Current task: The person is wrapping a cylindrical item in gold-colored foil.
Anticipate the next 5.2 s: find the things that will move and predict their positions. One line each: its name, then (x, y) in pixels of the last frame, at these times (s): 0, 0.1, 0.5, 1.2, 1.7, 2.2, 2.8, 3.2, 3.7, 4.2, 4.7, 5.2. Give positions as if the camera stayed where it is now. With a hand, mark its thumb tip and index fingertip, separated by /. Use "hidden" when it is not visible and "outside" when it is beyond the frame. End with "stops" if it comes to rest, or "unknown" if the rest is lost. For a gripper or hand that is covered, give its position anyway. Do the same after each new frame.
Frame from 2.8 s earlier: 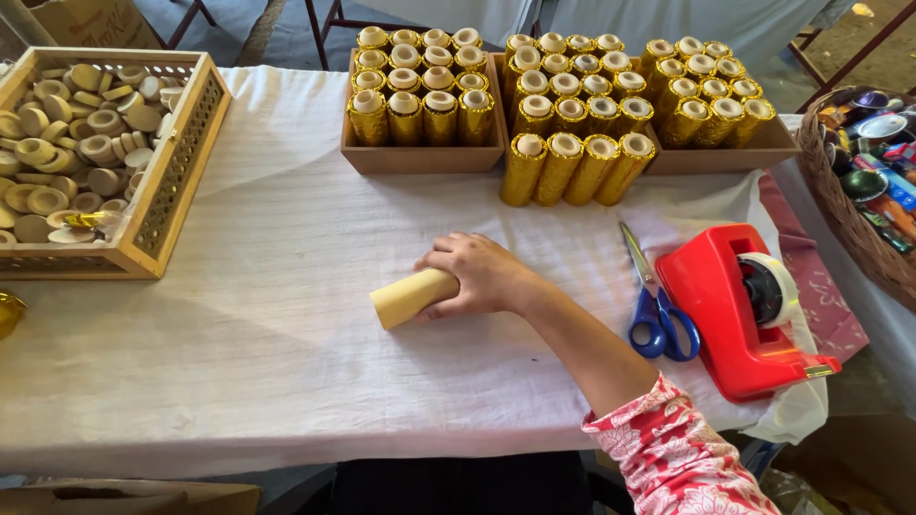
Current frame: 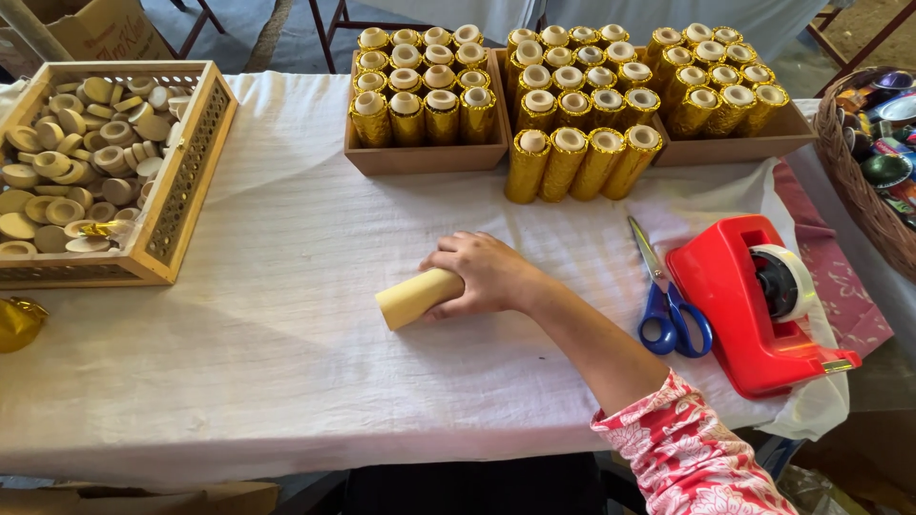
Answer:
pale wooden cylinder: (419, 296) (419, 297) (423, 297) (479, 265) (486, 269) (486, 269) (486, 269) (494, 298) (503, 235) (487, 233) stops
gold foil sheet with silver back: hidden hidden hidden (423, 213) (417, 215) (447, 182) (428, 226) (434, 217) (506, 264) (509, 259) (508, 257) (508, 250)
right hand: (431, 325)/(425, 271) (430, 325)/(425, 271) (434, 324)/(427, 271) (492, 293)/(494, 255) (473, 230)/(476, 202) (499, 197)/(503, 192) (483, 251)/(460, 228) (508, 316)/(499, 268) (522, 244)/(494, 225) (492, 244)/(488, 222) (497, 255)/(496, 212) (506, 251)/(489, 213)

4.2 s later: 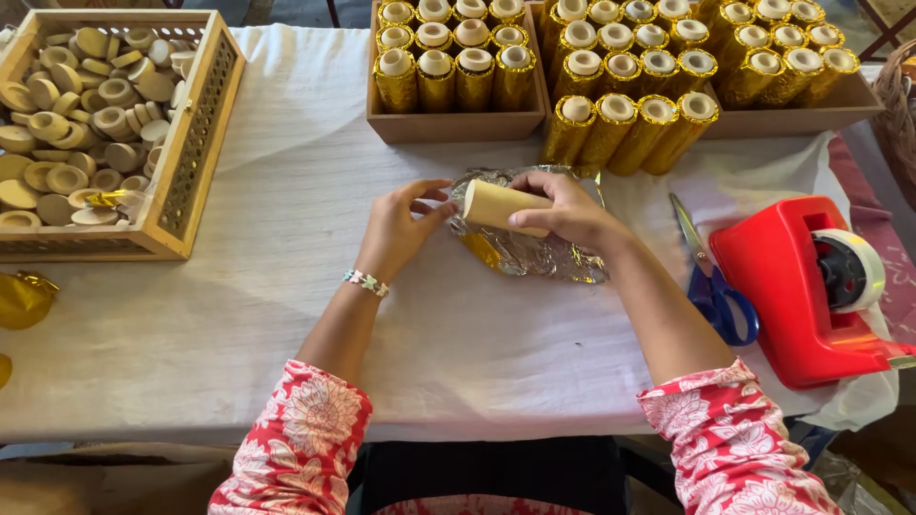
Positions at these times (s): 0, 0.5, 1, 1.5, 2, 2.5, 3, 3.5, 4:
pale wooden cylinder: (508, 209) (514, 204) (514, 210) (514, 209) (501, 221) (513, 201) (512, 233) (512, 236) (512, 221)
gold foil sheet with silver back: (530, 236) (529, 234) (529, 227) (524, 229) (514, 246) (516, 243) (503, 238) (506, 244) (498, 244)
left hand: (454, 210)/(449, 182) (473, 274)/(468, 210) (453, 217)/(446, 206) (454, 223)/(441, 217) (423, 195)/(425, 188) (450, 232)/(436, 189) (454, 223)/(442, 184) (436, 210)/(448, 199) (436, 229)/(436, 169)
right hand: (513, 220)/(507, 196) (518, 232)/(517, 185) (526, 228)/(510, 186) (524, 233)/(512, 190) (507, 247)/(511, 205) (516, 224)/(532, 189) (529, 255)/(506, 217) (534, 255)/(507, 218) (519, 243)/(505, 209)

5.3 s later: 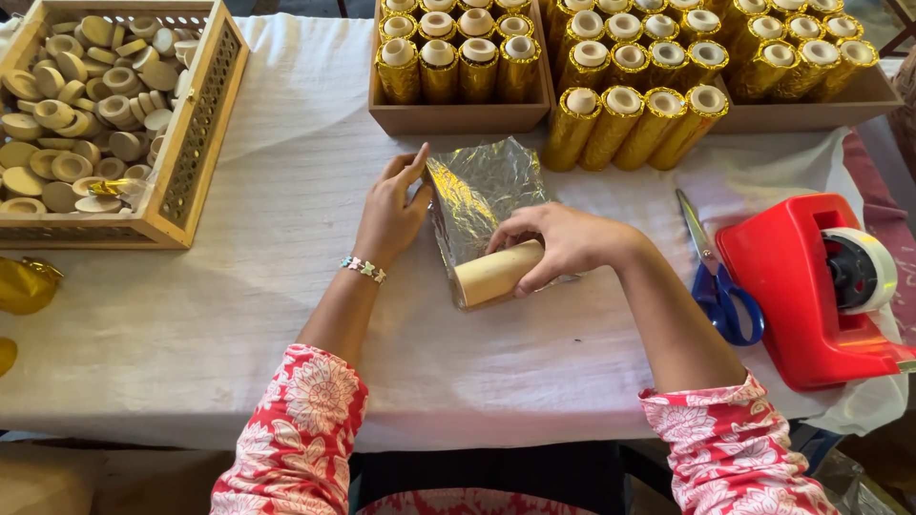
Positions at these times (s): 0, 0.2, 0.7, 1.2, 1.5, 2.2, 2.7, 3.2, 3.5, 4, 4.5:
pale wooden cylinder: (499, 273) (499, 273) (496, 273) (497, 272) (499, 274) (488, 261) (489, 259) (495, 254) stops
gold foil sheet with silver back: (491, 215) (489, 215) (495, 203) (495, 203) (495, 203) (492, 201) (496, 201) (500, 198) (494, 197) stops
left hand: (432, 186)/(427, 143) (442, 200)/(428, 143) (466, 232)/(459, 209) (449, 283)/(485, 249) (474, 291)/(490, 250) (465, 257)/(473, 239) (470, 259)/(472, 230) (473, 295)/(484, 221) (470, 273)/(475, 219) (467, 262)/(472, 228) (454, 208)/(462, 232)
right hand: (523, 295)/(493, 253) (523, 295)/(493, 255) (518, 296)/(491, 252) (518, 295)/(493, 251) (523, 305)/(492, 247) (518, 310)/(485, 216) (509, 291)/(489, 230) (506, 281)/(492, 230) (521, 297)/(496, 214) (522, 260)/(512, 224) (526, 263)/(505, 231)

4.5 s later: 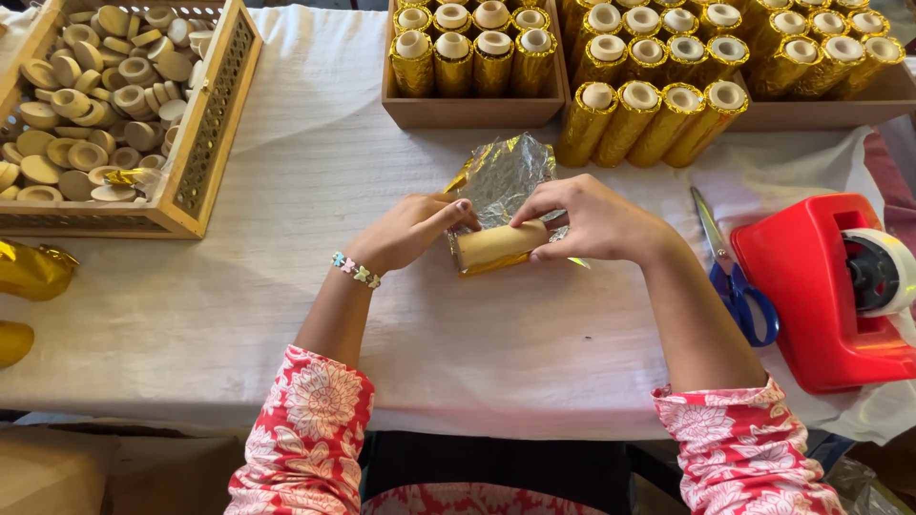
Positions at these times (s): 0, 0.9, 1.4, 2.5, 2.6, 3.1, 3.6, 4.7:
gold foil sheet with silver back: (504, 199) (503, 201) (506, 197) (510, 207) (511, 208) (511, 207) (497, 206) (493, 216)
left hand: (465, 202)/(472, 227) (476, 266)/(468, 237) (479, 262)/(474, 240) (476, 267)/(474, 231) (476, 266)/(475, 231) (474, 258)/(474, 224) (466, 234)/(465, 217) (447, 199)/(448, 221)
right hand: (537, 259)/(515, 226) (527, 302)/(497, 228) (515, 293)/(481, 234) (571, 243)/(562, 229) (575, 240)/(565, 230) (540, 220)/(548, 209) (508, 261)/(501, 228) (512, 258)/(493, 228)

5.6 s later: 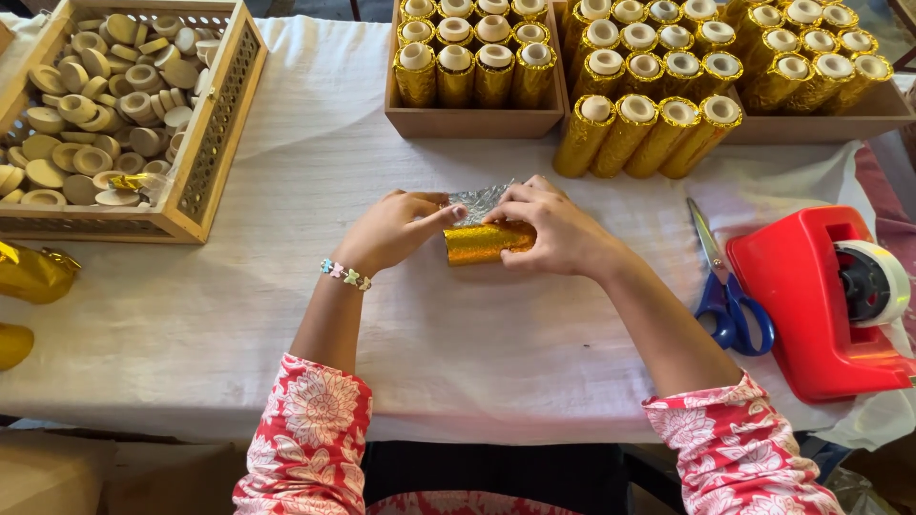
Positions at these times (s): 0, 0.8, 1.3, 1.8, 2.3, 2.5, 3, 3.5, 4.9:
gold foil sheet with silver back: (491, 233) (489, 247) (488, 251) (491, 247) (499, 242) (497, 238) (492, 230) (497, 251) (492, 228)
left hand: (463, 211)/(446, 222) (463, 275)/(463, 241) (448, 207)/(452, 225) (467, 257)/(466, 218) (465, 255)/(453, 233) (465, 250)/(453, 232) (468, 248)/(456, 195) (467, 271)/(473, 235) (463, 238)/(473, 211)
right hand: (506, 259)/(490, 224) (507, 275)/(494, 238) (506, 274)/(493, 237) (504, 263)/(498, 232) (511, 229)/(513, 214) (508, 254)/(504, 215) (512, 256)/(495, 211) (516, 268)/(497, 228) (519, 245)/(511, 208)

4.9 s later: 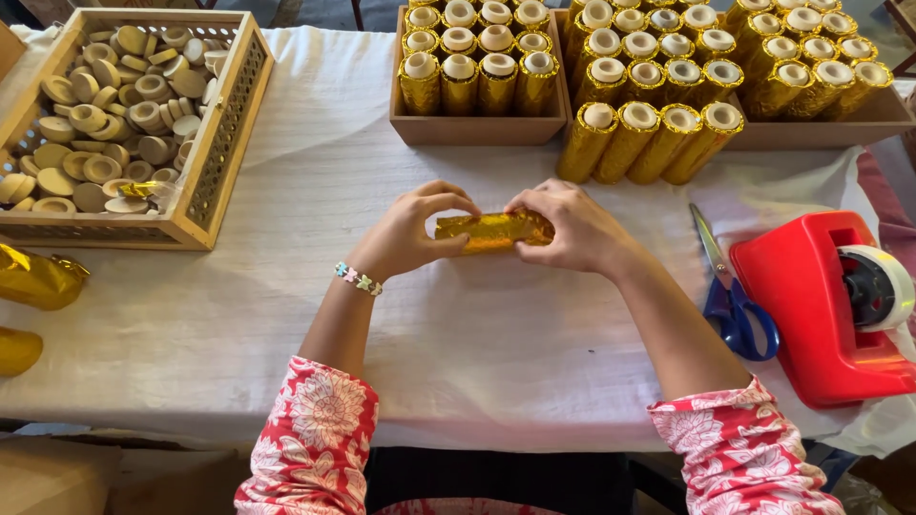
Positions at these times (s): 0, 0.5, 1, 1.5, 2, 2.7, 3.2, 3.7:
left hand: (465, 241)/(475, 215) (471, 241)/(481, 204) (468, 242)/(479, 204) (459, 249)/(463, 198) (461, 241)/(461, 208) (487, 260)/(492, 199) (469, 259)/(482, 194) (430, 232)/(450, 206)
right hand: (521, 248)/(512, 212) (518, 244)/(510, 206) (518, 235)/(511, 212) (520, 234)/(509, 202) (521, 237)/(513, 206) (544, 184)/(553, 180) (532, 205)/(543, 188) (528, 234)/(529, 210)

